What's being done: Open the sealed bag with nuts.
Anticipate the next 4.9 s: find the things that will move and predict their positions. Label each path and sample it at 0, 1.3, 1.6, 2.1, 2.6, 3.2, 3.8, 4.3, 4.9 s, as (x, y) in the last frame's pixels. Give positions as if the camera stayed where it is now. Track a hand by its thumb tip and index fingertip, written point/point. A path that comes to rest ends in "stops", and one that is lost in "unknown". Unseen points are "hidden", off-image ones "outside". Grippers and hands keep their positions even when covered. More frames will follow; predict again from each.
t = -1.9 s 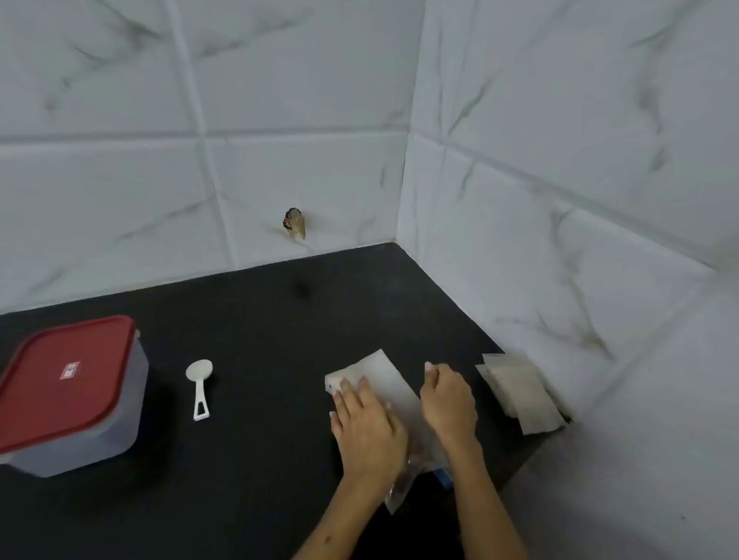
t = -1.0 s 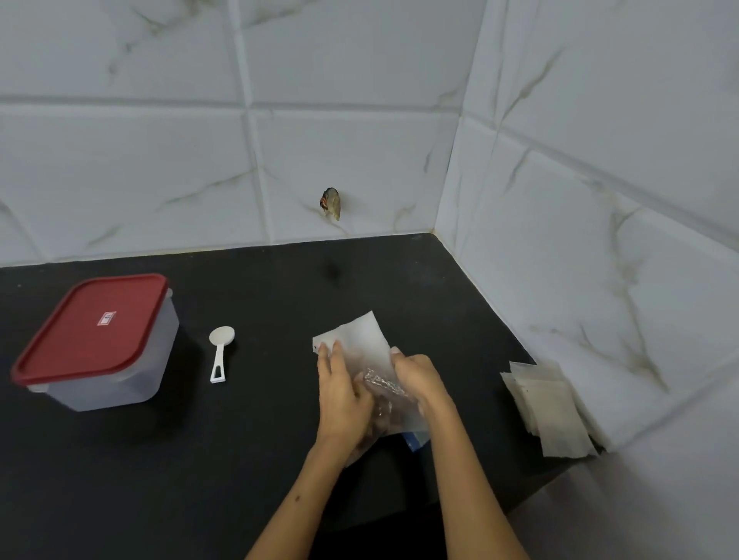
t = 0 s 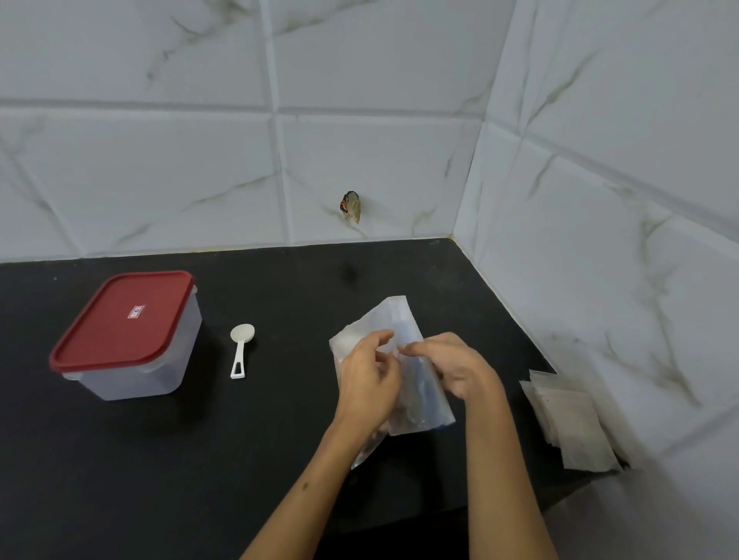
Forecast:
clear zip bag of nuts with blue seal: (398, 381) (365, 375) (361, 374) (356, 372) (359, 378) (359, 384) (368, 384) (371, 389) (368, 374)
left hand: (391, 350)/(388, 326) (354, 284)/(356, 297) (346, 294)/(358, 303) (343, 299)/(355, 309) (345, 301)/(357, 310) (349, 303)/(352, 312) (359, 317)/(346, 314) (370, 331)/(347, 309) (365, 346)/(337, 315)
right hand: (398, 350)/(403, 353) (359, 295)/(353, 292) (354, 295)/(353, 296) (365, 296)/(365, 313) (350, 298)/(349, 303) (365, 302)/(359, 300) (372, 317)/(377, 299) (387, 330)/(374, 319) (378, 354)/(380, 314)

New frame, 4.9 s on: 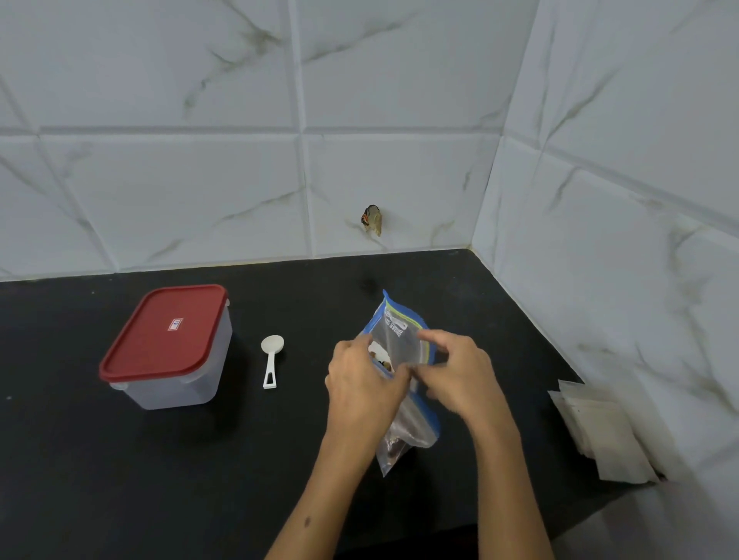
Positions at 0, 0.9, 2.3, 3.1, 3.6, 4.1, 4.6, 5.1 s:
clear zip bag of nuts with blue seal: (404, 387) (408, 355) (417, 367) (413, 366) (406, 368) stops
left hand: (401, 360)/(371, 329) (389, 367)/(386, 314) (412, 345)/(362, 306) (396, 283)/(396, 299) (391, 303)/(402, 305) (390, 298)/(380, 302) (381, 324)/(375, 344) (384, 346)/(396, 341)
right hand: (414, 367)/(414, 328) (428, 364)/(440, 317) (431, 330)/(462, 307) (417, 283)/(413, 288) (416, 299)/(414, 305) (425, 293)/(417, 305) (440, 344)/(440, 352) (429, 343)/(411, 340)

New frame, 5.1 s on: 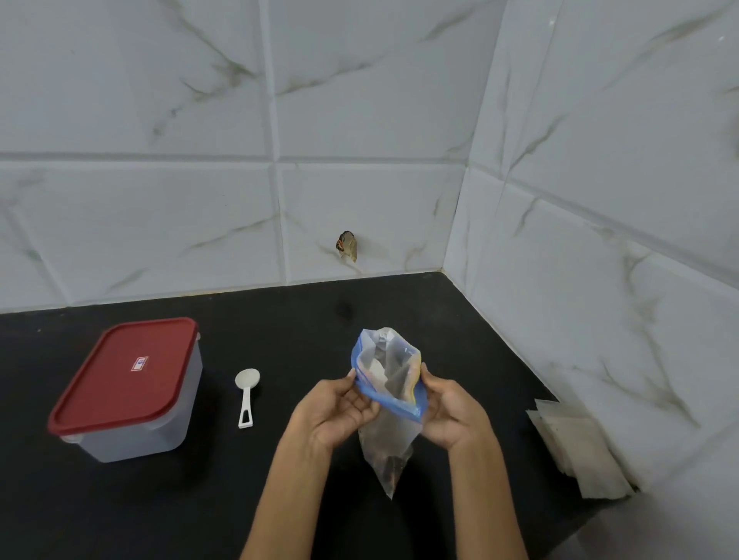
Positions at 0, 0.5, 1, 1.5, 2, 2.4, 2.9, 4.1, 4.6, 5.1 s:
clear zip bag of nuts with blue seal: (388, 402) (391, 402) (395, 399) (403, 404) (406, 414) (407, 412) (412, 420) (387, 376) (385, 375) (381, 383)
left hand: (366, 375)/(379, 370) (406, 375)/(386, 401) (413, 417)/(408, 420) (393, 432)/(404, 410) (371, 390)/(390, 415) (377, 403)/(376, 388) (393, 359)/(395, 356) (365, 313)/(348, 305) (364, 316)/(370, 328) (356, 320)/(349, 328)
right hand: (411, 369)/(392, 367) (413, 374)/(412, 380) (422, 408)/(416, 407) (426, 418)/(411, 396) (455, 408)/(446, 405) (449, 403)/(449, 392) (426, 362)/(433, 351) (383, 317)/(390, 308) (383, 311)/(378, 324) (386, 316)/(387, 330)

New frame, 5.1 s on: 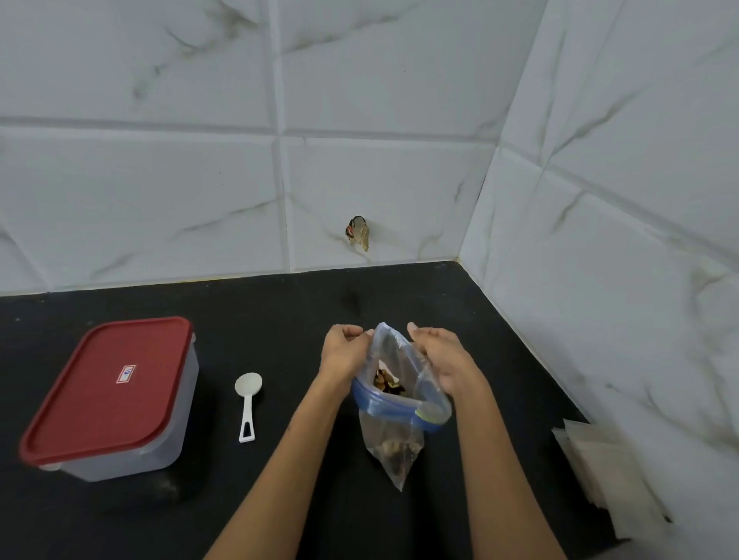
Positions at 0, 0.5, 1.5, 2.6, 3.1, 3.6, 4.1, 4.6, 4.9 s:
left hand: (372, 327)/(363, 333) (390, 363)/(375, 401) (365, 368)/(378, 377) (398, 382)/(370, 351) (367, 370)/(362, 366) (392, 340)/(380, 336) (377, 350)/(389, 362) (371, 334)/(364, 357) (396, 366)/(365, 396)
right hand: (406, 323)/(406, 337) (434, 387)/(451, 397) (436, 387)/(420, 382) (404, 375)/(427, 378) (422, 372)/(431, 363) (395, 340)/(395, 336) (403, 345)/(393, 356) (420, 342)/(427, 356) (434, 382)/(461, 404)

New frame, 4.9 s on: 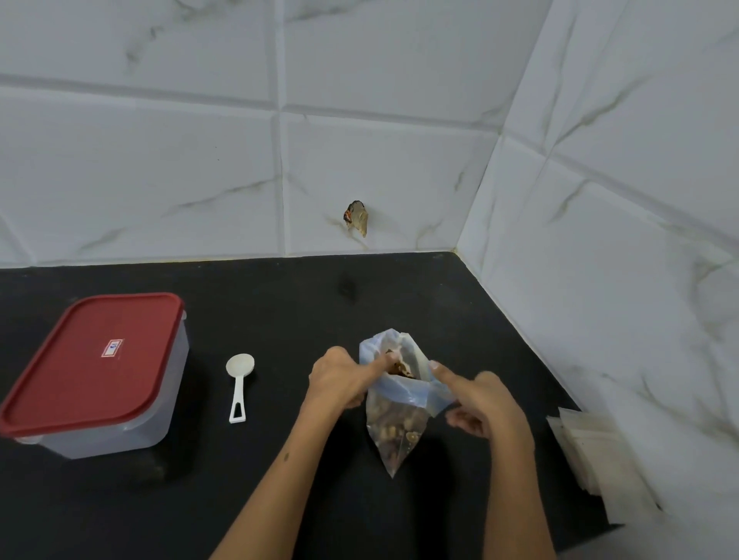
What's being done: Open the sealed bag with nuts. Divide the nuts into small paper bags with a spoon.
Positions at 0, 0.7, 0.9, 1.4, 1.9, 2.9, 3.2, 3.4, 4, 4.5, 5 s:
clear zip bag of nuts with blue seal: (402, 393) (405, 375) (405, 375) (406, 374) (405, 386) (402, 390) (405, 391) (408, 390) (410, 388) (407, 400) (431, 387)
left hand: (395, 350)/(363, 381) (404, 382)/(399, 383) (406, 385)/(403, 386) (388, 393)/(396, 381) (363, 395)/(377, 403) (389, 361)/(350, 370) (355, 367)/(363, 366) (363, 367)/(381, 361) (393, 376)/(394, 342) (395, 418)/(380, 362) (427, 397)/(416, 354)
right hand: (434, 368)/(460, 391) (425, 382)/(427, 387) (428, 389)/(431, 397) (437, 403)/(426, 390) (456, 396)/(455, 396) (426, 347)/(423, 369) (445, 368)/(448, 356) (447, 367)/(437, 364) (424, 363)/(413, 336) (424, 427)/(433, 377) (445, 406)/(455, 363)

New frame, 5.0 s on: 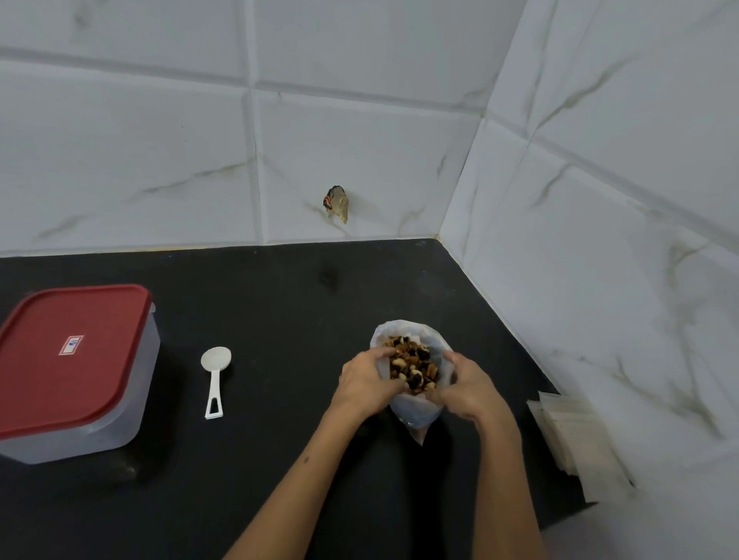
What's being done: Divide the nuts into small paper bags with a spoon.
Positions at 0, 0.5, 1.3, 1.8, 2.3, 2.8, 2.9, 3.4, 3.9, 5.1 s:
white plastic measuring spoon: (215, 376) (215, 376) (213, 377) (312, 371) (340, 391) (339, 399) stops
small white paper bag: (590, 450) (590, 450) (590, 450) (590, 450) (590, 450) (590, 450) (590, 450) (598, 450) (620, 446) (336, 361)
left hand: (408, 385)/(397, 342) (363, 321)/(360, 326) (183, 339)/(210, 359) (300, 342)/(310, 357) (324, 359)/(331, 379) (421, 336)/(435, 333) (482, 358)/(498, 366) (593, 425)/(587, 436) (591, 419)/(595, 432) (372, 374)/(344, 307)
right hand: (426, 394)/(436, 350) (432, 359)/(443, 336) (209, 382)/(216, 371) (314, 378)/(317, 369) (338, 400)/(334, 392) (496, 359)/(495, 345) (566, 388)/(566, 376) (627, 470)/(627, 468) (666, 469)/(654, 441) (344, 364)/(334, 358)

